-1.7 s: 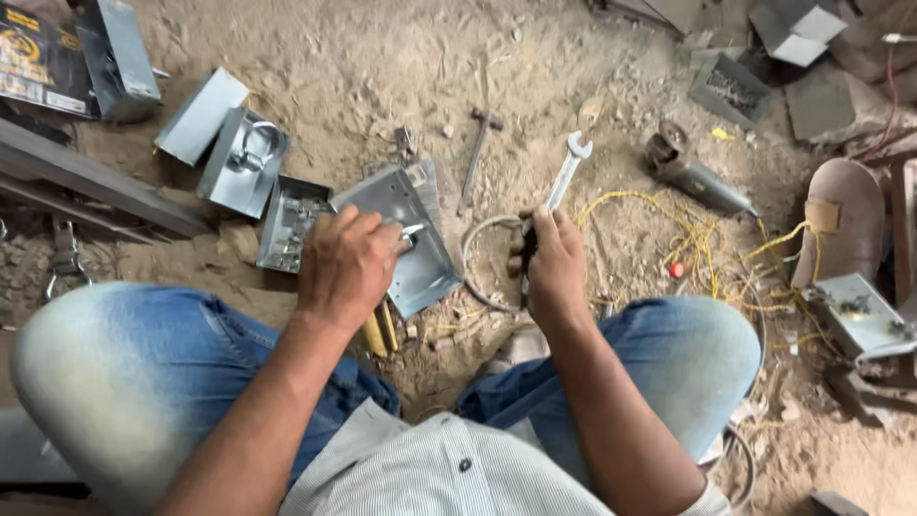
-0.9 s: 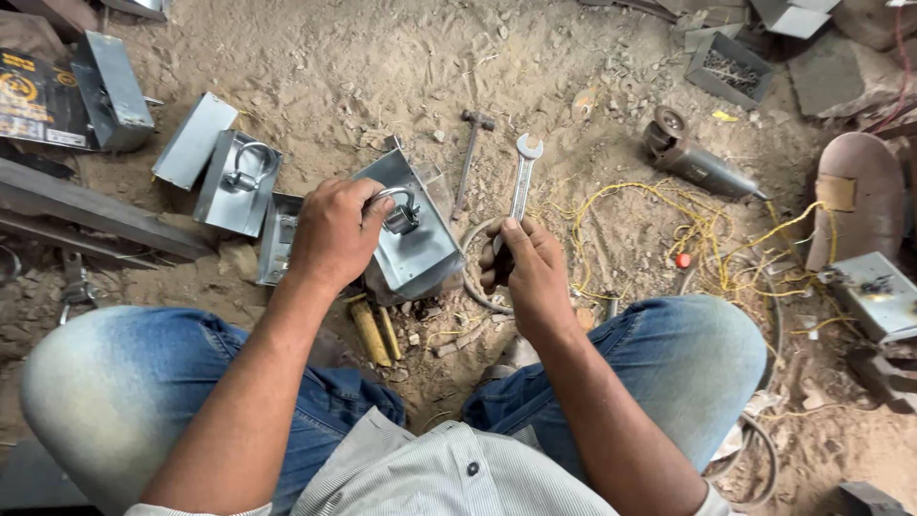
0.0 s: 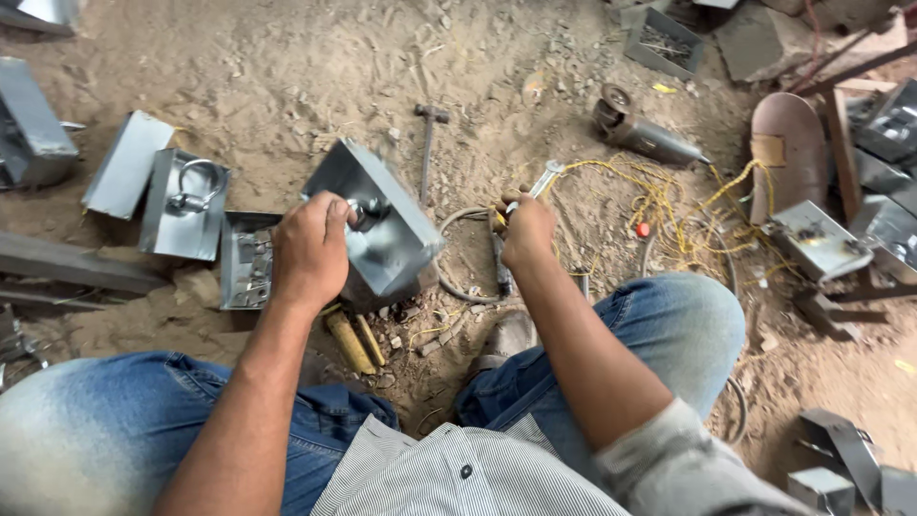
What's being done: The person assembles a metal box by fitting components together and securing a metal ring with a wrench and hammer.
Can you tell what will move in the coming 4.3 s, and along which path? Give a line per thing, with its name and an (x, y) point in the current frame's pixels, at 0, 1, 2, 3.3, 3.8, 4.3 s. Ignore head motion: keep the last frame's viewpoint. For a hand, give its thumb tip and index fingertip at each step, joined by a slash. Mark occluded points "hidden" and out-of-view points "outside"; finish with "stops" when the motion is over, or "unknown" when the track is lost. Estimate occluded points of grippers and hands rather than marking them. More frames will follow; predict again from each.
metal box with ring: (374, 221) (391, 203) (392, 192) (380, 196) (375, 192) (363, 177)
silver open-end wrench: (537, 188) (567, 228) stops
ball-peen hammer: (427, 153) (429, 133) (527, 22) (400, 244) (412, 228) (452, 182)
left hand: (340, 202)/(346, 218) (353, 245)/(355, 252) (365, 224)/(372, 238) (365, 236)/(367, 248) (360, 240)/(364, 257) (349, 190)/(358, 192)
right hand: (523, 196)/(522, 187) (423, 166)/(435, 158) (541, 14)/(534, 33) (419, 249)/(435, 278) (436, 236)/(444, 266) (463, 190)/(464, 220)

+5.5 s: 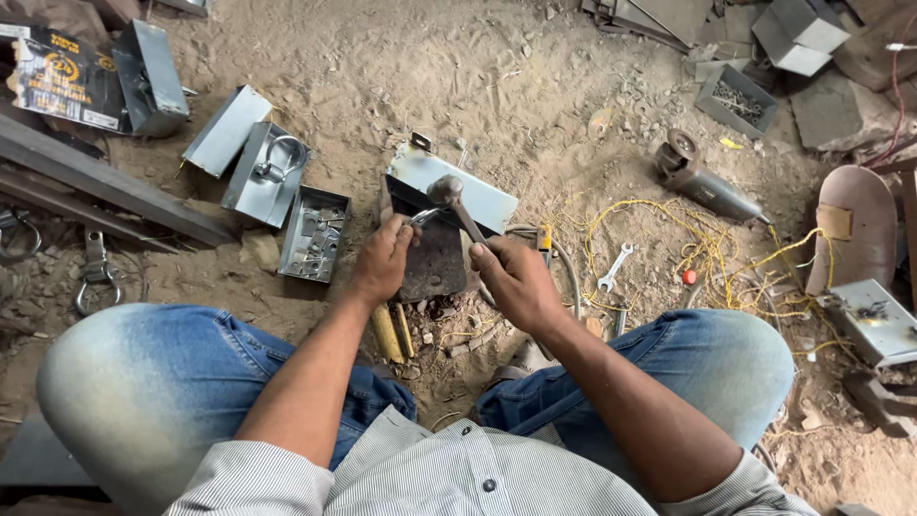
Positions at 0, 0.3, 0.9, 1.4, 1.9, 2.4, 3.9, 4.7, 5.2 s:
metal box with ring: (451, 193) (450, 194) (452, 187) (453, 187) (451, 188) (450, 192) (471, 185) (490, 209) (432, 203)
ball-peen hammer: (474, 234) (458, 251) (491, 248) (486, 244) (482, 241) (498, 242) (598, 200) (682, 192) (644, 189)
left hand: (407, 225)/(418, 236) (422, 241)/(429, 250) (429, 242)/(427, 254) (431, 241)/(428, 252) (426, 239)/(424, 254) (428, 240)/(427, 254) (461, 168)/(452, 198) (490, 155)/(484, 162) (445, 204)/(436, 188)
right hand: (475, 248)/(481, 275) (466, 263)/(469, 290) (503, 255)/(492, 272) (497, 253)/(499, 277) (498, 251)/(501, 277) (506, 254)/(508, 275) (580, 196)/(558, 223) (643, 182)/(617, 206) (617, 182)/(597, 206)

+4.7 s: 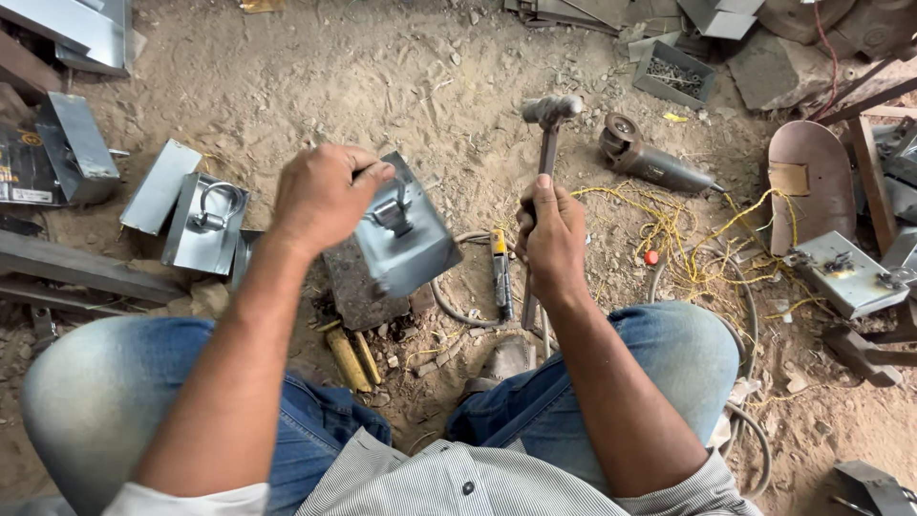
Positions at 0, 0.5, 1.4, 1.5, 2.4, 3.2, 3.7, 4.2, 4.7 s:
metal box with ring: (401, 228) (340, 231) (354, 256) (354, 257) (350, 254) stops
ball-peen hammer: (543, 193) (514, 197) (467, 262) (462, 245) (413, 232) stops
left hand: (389, 176)/(388, 183) (352, 231)/(344, 216) (351, 245)/(348, 224) (352, 247)/(350, 223) (364, 303)/(355, 286) (347, 242)/(341, 248) (298, 189)/(315, 184) (305, 192)/(316, 158) (356, 283)/(356, 278)
right hand: (544, 180)/(525, 206) (519, 184)/(507, 209) (457, 267)/(461, 260) (457, 259)/(462, 247) (450, 214)/(440, 208) (390, 268)/(383, 235) (390, 250)/(388, 225) (387, 252)/(384, 228) (382, 280)/(376, 246)

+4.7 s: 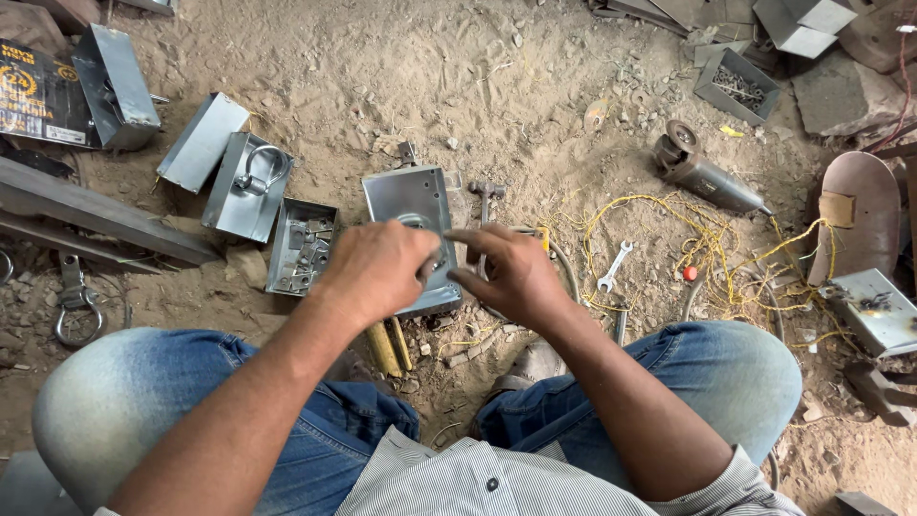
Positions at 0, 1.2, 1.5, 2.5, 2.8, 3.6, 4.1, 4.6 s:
metal box with ring: (411, 239) (412, 234) (420, 220) (691, 400) outside outside outside outside
left hand: (420, 272)/(420, 266) (348, 226)/(340, 209) (338, 200)/(331, 176) (415, 413)/(416, 383) (396, 385)/(393, 362) (422, 372)/(373, 359) (437, 373)/(394, 358) (461, 387)/(422, 368)
right hand: (452, 273)/(449, 237) (429, 255)/(432, 238) (426, 228)/(424, 206) (776, 354)/(780, 363) outside outside outside outside

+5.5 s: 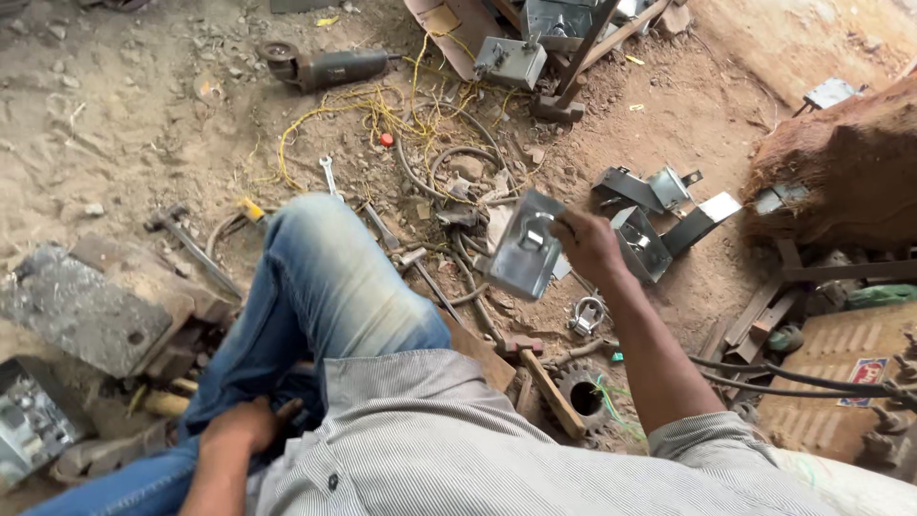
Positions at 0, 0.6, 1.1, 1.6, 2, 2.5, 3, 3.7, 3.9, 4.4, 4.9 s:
metal box with ring: (526, 245) (663, 107) hidden hidden hidden hidden hidden hidden hidden hidden hidden
left hand: (296, 401)/(261, 402) (297, 436)/(278, 410) outside outside outside outside outside outside outside outside outside
right hand: (554, 224)/(554, 226) (693, 110)/(697, 103) (464, 219)/(457, 210) (272, 269)/(262, 254) (257, 302)/(248, 273) (252, 306)/(249, 274) (260, 308)/(257, 280) (250, 311)/(248, 284) (246, 316)/(241, 287) (257, 336)/(254, 307) (240, 316)/(241, 292)

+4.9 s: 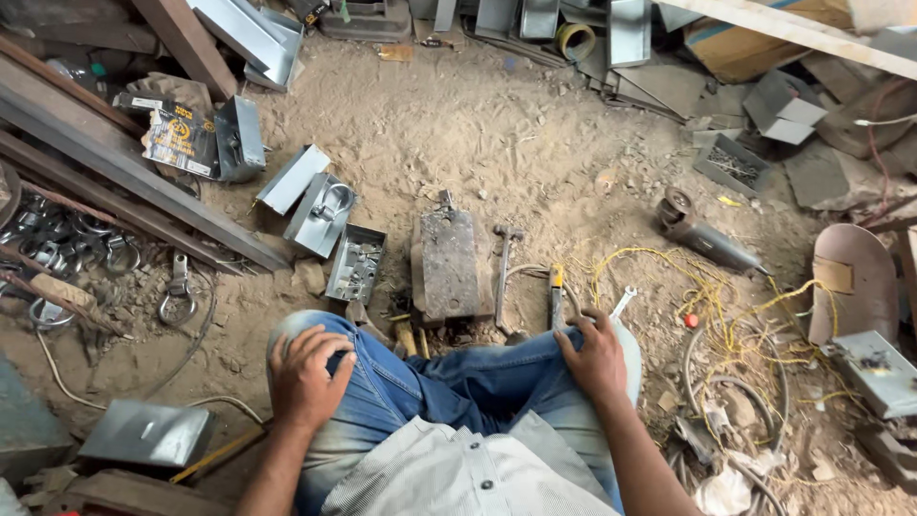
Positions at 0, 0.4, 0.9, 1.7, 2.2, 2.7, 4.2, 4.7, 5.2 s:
metal box with ring: (319, 215) (319, 215) (319, 215) (319, 215) (319, 215) (319, 215) (314, 222) (408, 229) (481, 297)
left hand: (354, 358)/(348, 349) (350, 345)/(343, 339) (164, 296)/(230, 326) (334, 318)/(316, 348) (336, 318)/(320, 352) (339, 312)/(325, 332) (291, 180)/(291, 179) (351, 192)/(347, 183) (443, 248)/(450, 216)
right hand: (558, 334)/(570, 321) (555, 331)/(567, 320) (553, 334)/(564, 323) (552, 332)/(563, 321) (553, 331)/(563, 322) (601, 346)/(613, 333) (638, 375)/(649, 349) (596, 336)/(581, 313) (555, 288)/(488, 301)

